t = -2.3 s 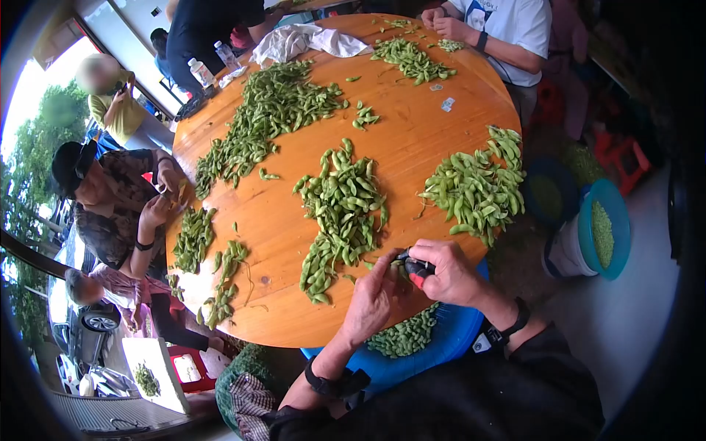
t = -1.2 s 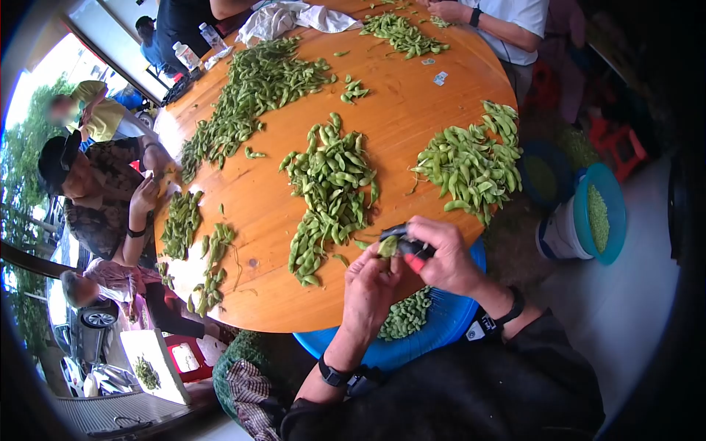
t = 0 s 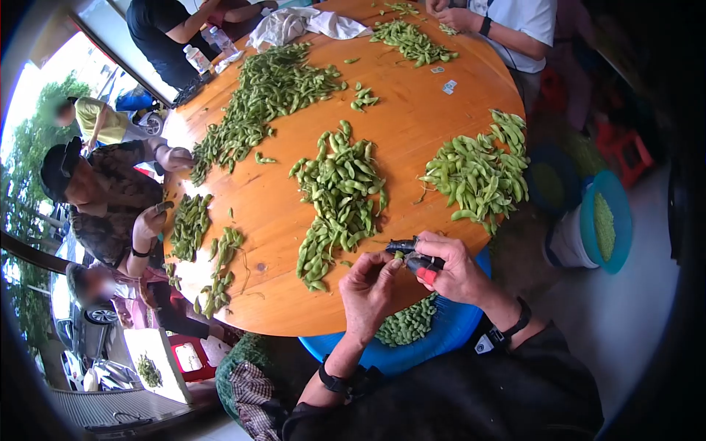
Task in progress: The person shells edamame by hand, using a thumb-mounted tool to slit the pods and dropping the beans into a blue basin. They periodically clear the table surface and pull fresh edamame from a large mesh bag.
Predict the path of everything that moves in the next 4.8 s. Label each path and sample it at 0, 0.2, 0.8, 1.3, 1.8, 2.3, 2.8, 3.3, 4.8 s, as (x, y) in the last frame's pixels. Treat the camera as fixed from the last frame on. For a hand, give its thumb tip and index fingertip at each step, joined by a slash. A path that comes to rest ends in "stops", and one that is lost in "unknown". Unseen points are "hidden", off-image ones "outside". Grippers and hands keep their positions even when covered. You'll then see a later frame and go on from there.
left hand: (394, 261)/(392, 259) (400, 265)/(401, 266) (396, 273)/(396, 270) (382, 311)/(388, 302) (396, 333)/(406, 328) (316, 271)/(312, 262) (400, 264)/(397, 253) (393, 258)/(391, 260) (393, 267)/(407, 264)
right hand: (420, 269)/(408, 257) (419, 266)/(412, 263) (423, 278)/(417, 269) (501, 207)/(491, 183) (495, 219)/(483, 194) (469, 237)/(459, 220) (418, 257)/(412, 248) (421, 264)/(407, 259) (429, 268)/(413, 268)

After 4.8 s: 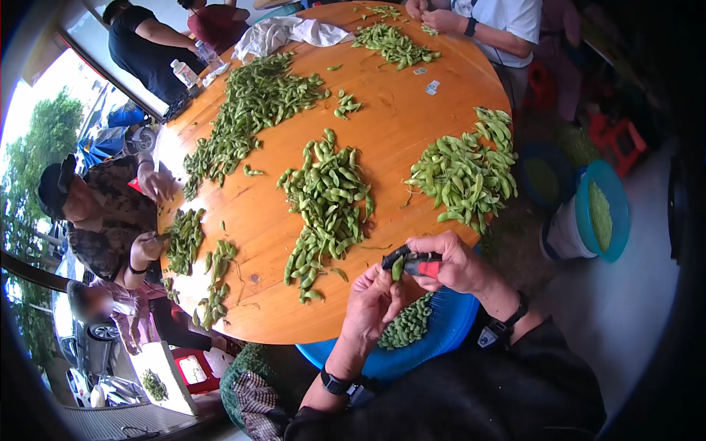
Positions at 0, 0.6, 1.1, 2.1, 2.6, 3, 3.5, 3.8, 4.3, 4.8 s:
green edamame pod: (397, 268) (389, 276) (382, 273) (375, 262) (381, 261) (382, 271) hidden hidden hidden hidden
green edamame pod: (313, 295) (313, 295) (313, 295) (313, 295) (313, 295) (313, 295) (313, 295) (310, 295) (344, 263) (376, 257)
left hand: (380, 272)/(394, 269) (390, 275)/(384, 270) (389, 275)/(383, 270) (369, 267)/(378, 242) (383, 266)/(391, 250) (373, 275)/(385, 280) (397, 345)/(405, 336) (305, 302)/(306, 290) (346, 268)/(351, 263) (372, 262)/(371, 265)
right hand: (416, 272)/(399, 273) (413, 285)/(406, 278) (407, 281)/(401, 275) (396, 285)/(388, 263) (406, 274)/(393, 253) (402, 277)/(402, 277) (487, 219)/(479, 210) (491, 214)/(480, 191) (390, 272)/(384, 266) (397, 266)/(379, 258)

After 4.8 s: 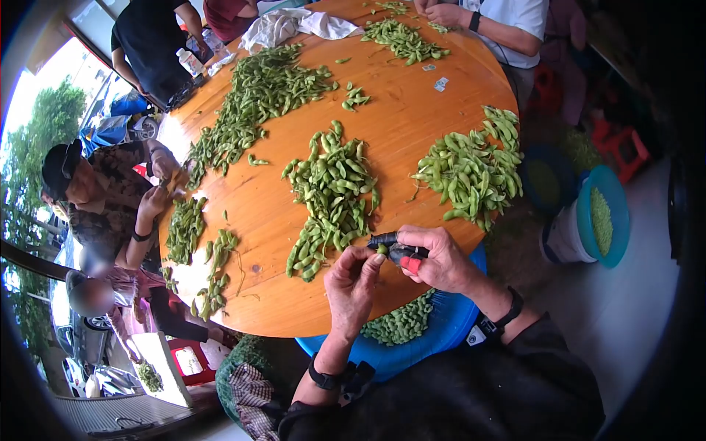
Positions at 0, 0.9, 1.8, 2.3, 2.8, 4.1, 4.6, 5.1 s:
small edamame pod: (342, 266) (342, 266) (342, 268) (384, 262) (440, 229) hidden hidden hidden
left hand: (377, 255)/(376, 258) (389, 266)/(387, 270) (355, 296)/(363, 284) (383, 269)/(386, 266) (364, 275)/(366, 264) (446, 292)/(462, 276) (477, 219)/(472, 201) (309, 279)/(308, 257)
right hand: (403, 259)/(386, 251) (411, 273)/(404, 264) (483, 208)/(471, 185) (407, 267)/(396, 250) (447, 228)/(443, 220) (490, 197)/(489, 177) (492, 206)/(488, 186) (435, 229)/(432, 222)

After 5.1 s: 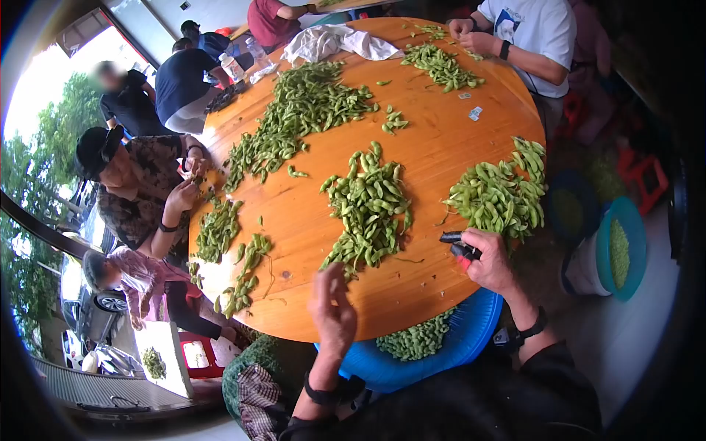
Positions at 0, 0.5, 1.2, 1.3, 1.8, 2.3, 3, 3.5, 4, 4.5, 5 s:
pile of whole edamame pods: (367, 211) (367, 211) (367, 209) (366, 212) (362, 230) (360, 236) stops
left hand: (339, 288)/(341, 268) (353, 281)/(333, 263) (408, 204)/(391, 164) (406, 212)/(398, 178) (352, 272)/(350, 251) (335, 286)/(320, 269) (333, 286)/(321, 272) unknown
right hand: (460, 253)/(458, 245) (469, 233)/(467, 231) (470, 237)/(468, 230) (470, 237)/(468, 230) (469, 237)/(468, 233) (470, 237)/(469, 231) (401, 195)/(395, 169) (405, 196)/(400, 169) (405, 197)/(406, 181) (401, 203)/(398, 178) (396, 189)/(385, 149)

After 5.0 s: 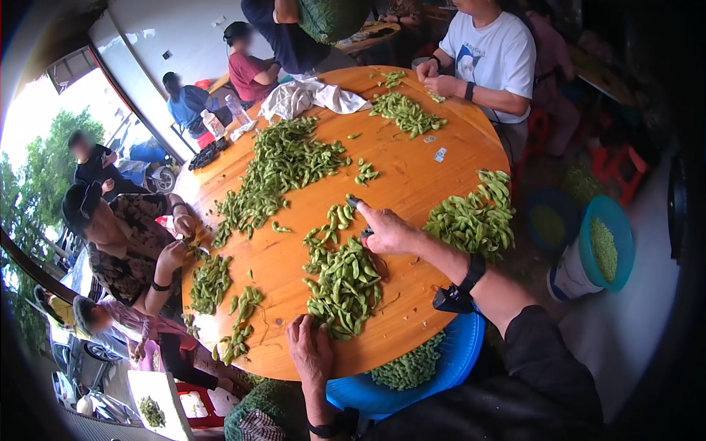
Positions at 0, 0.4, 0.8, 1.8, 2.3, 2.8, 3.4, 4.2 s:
right hand: (370, 236)/(358, 201) (360, 220)/(350, 187) (361, 228)/(351, 195) (425, 307)/(411, 279) (427, 306)/(412, 278) (437, 286)/(425, 259) (429, 261)/(421, 245) (421, 265)/(416, 253)

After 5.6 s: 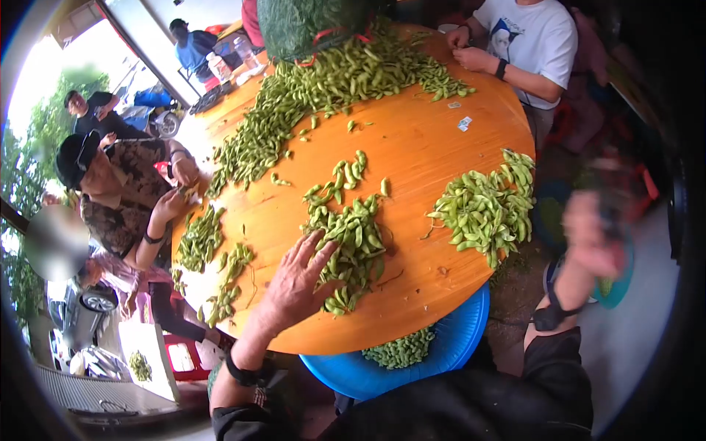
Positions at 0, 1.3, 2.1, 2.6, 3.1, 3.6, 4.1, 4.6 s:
bunch of fresh edamame pods: hidden (380, 98) (380, 98) (385, 100) (346, 138) stops
left hand: (338, 281)/(335, 242) (350, 288)/(333, 251) (346, 292)/(333, 256) stops
right hand: (582, 224)/(586, 200) (441, 144)/(439, 148) (362, 137)/(360, 140) (400, 87)/(399, 86) (354, 123)/(347, 121) (379, 102)/(380, 102) (378, 88)/(376, 86) (374, 31)/(371, 28)

